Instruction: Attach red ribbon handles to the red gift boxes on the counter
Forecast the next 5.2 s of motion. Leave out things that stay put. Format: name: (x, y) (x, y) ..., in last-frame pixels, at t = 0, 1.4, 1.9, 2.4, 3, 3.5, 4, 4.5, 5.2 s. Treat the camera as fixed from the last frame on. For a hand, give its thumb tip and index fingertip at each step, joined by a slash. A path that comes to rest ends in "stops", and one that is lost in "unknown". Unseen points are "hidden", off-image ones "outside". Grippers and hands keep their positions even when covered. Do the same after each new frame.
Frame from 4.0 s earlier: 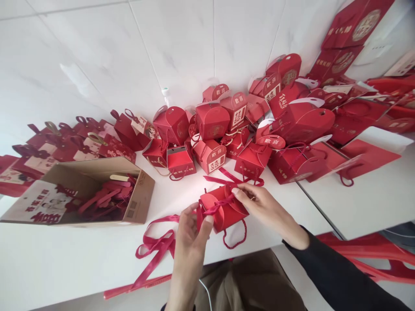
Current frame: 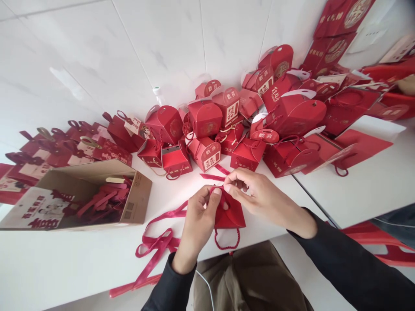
red satin ribbon: (221, 188) (227, 195) (223, 193) (222, 193) (221, 199) (222, 197) (227, 199) (226, 198) (223, 199)
left hand: (221, 187)/(224, 202) (225, 196)/(225, 193) (222, 195)/(223, 190) (222, 189)/(228, 190) (225, 197)/(225, 188) (218, 201)/(224, 189) (214, 201)/(224, 204) (212, 203)/(224, 205) (213, 203)/(216, 201)
right hand: (225, 185)/(226, 190) (231, 203)/(220, 186) (229, 192)/(223, 188) (228, 190)/(227, 195) (231, 197)/(224, 194) (229, 195)/(225, 197) (234, 197)/(223, 197) (225, 206)/(222, 200) (227, 192)/(228, 196)

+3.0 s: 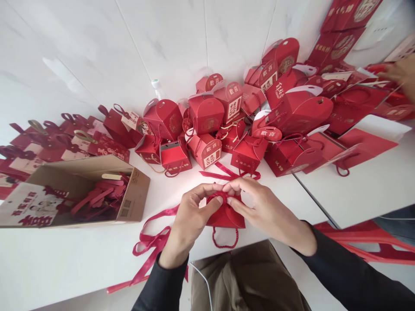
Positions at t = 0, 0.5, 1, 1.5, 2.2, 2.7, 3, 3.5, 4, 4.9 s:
left hand: (226, 196)/(226, 187) (218, 200)/(225, 188) (215, 200)/(225, 203) (213, 202)/(225, 205) (214, 203)/(217, 200) (208, 213)/(211, 203) (207, 213)/(212, 204) (215, 199)/(219, 199) (218, 197)/(220, 193) (216, 205)/(217, 200)
right hand: (232, 196)/(225, 193) (230, 194)/(226, 196) (234, 196)/(223, 196) (226, 206)/(222, 199) (228, 191)/(229, 195) (234, 188)/(236, 193) (237, 188)/(236, 193) (239, 189)/(238, 192) (238, 189)/(238, 193) (224, 189)/(225, 194)

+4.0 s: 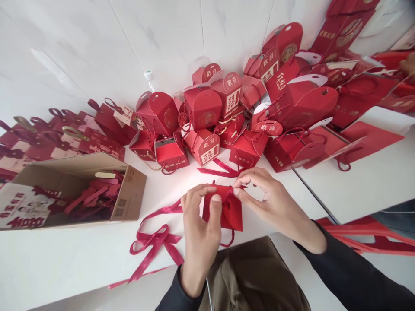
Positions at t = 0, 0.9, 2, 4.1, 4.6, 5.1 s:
small red gift box with cord handles: (226, 208) (228, 209) (218, 209) outside outside outside
red satin ribbon: (227, 196) (226, 190) (221, 208) outside outside outside
open cardboard box of tags: (80, 191) (80, 191) (80, 191) (80, 191) (80, 191) (91, 202)
left hand: (215, 195)/(217, 191) (213, 203)/(214, 198) (201, 225)/(203, 230) outside outside (58, 223)/(53, 222)
right hand: (236, 187)/(236, 191) (221, 187)/(223, 192) (231, 180)/(233, 187) unknown

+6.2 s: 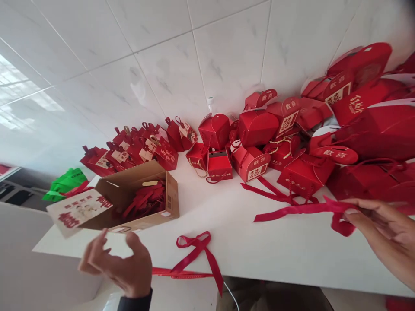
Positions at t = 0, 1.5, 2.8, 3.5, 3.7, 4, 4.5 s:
small red gift box with cord handles: (219, 166) (222, 161) (283, 226) (285, 226) stops
red satin ribbon: (327, 208) (337, 212) (360, 227) (323, 239) (322, 239) (330, 242) (345, 250)
left hand: (128, 228)/(102, 225) (211, 155)/(207, 158) (275, 230)/(274, 210) (282, 225)/(293, 217) (285, 224)/(295, 217) (287, 222)/(297, 218) (288, 221)/(295, 216)
right hand: (343, 209)/(341, 207) (291, 215)/(289, 216) (295, 219)/(291, 220) (315, 220)/(341, 252) (311, 222)/(332, 248) (313, 224)/(333, 244) (312, 217)/(324, 242)

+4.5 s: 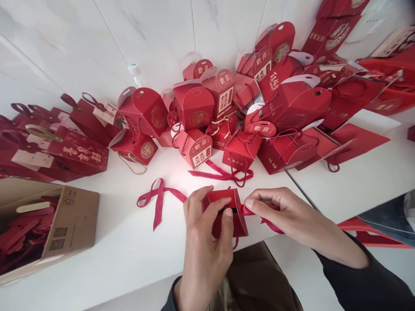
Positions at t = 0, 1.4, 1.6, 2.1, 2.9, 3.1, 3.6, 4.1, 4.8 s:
small red gift box with cord handles: (226, 213) (220, 215) (220, 215) (220, 215) (225, 215) (225, 214) (229, 218) (249, 229) (242, 229)
red satin ribbon: (267, 221) (280, 200) (280, 200) (276, 199) (224, 212) (223, 211) (228, 214) (233, 198) (247, 215)
left hand: (224, 210)/(231, 202) (205, 218)/(196, 205) (202, 218)/(195, 205) (198, 210)/(202, 215) (139, 238)/(149, 248) (190, 225)/(196, 223) (194, 210)/(205, 211) (237, 207)/(239, 211) (233, 206)/(236, 207)
right hand: (242, 201)/(252, 221) (220, 207)/(223, 216) (217, 207)/(219, 214) (208, 209)/(209, 212) (259, 204)/(252, 192) (249, 214)/(246, 214) (262, 207)/(252, 203) (234, 198)/(226, 194) (244, 197)/(231, 197)

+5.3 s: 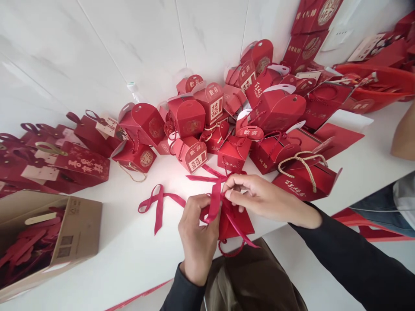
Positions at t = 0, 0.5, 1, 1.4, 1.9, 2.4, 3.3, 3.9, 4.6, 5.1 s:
small red gift box with cord handles: (233, 220) (228, 218) (231, 222) (231, 223) (238, 223) (239, 223) (245, 227) (245, 229) (245, 228) (241, 228)
red satin ribbon: (220, 200) (226, 213) (225, 219) (225, 219) (234, 215) (237, 212) (231, 202) (232, 200) (231, 201) (232, 204)
left hand: (214, 202)/(215, 205) (209, 221)/(204, 236) (206, 219)/(201, 216) (199, 220)/(196, 222) (212, 219)/(220, 226) (205, 206)/(215, 206) (228, 209)/(230, 218) (229, 203)/(234, 204) (234, 204)/(238, 220) (229, 198)/(236, 197)
right hand: (222, 195)/(227, 201) (250, 198)/(256, 205) (237, 226)/(230, 197) (237, 224)/(231, 200) (249, 201)/(249, 206) (255, 192)/(248, 188) (240, 200)/(230, 193) (245, 207)/(240, 212) (237, 198)/(226, 195) (239, 199)/(236, 204)

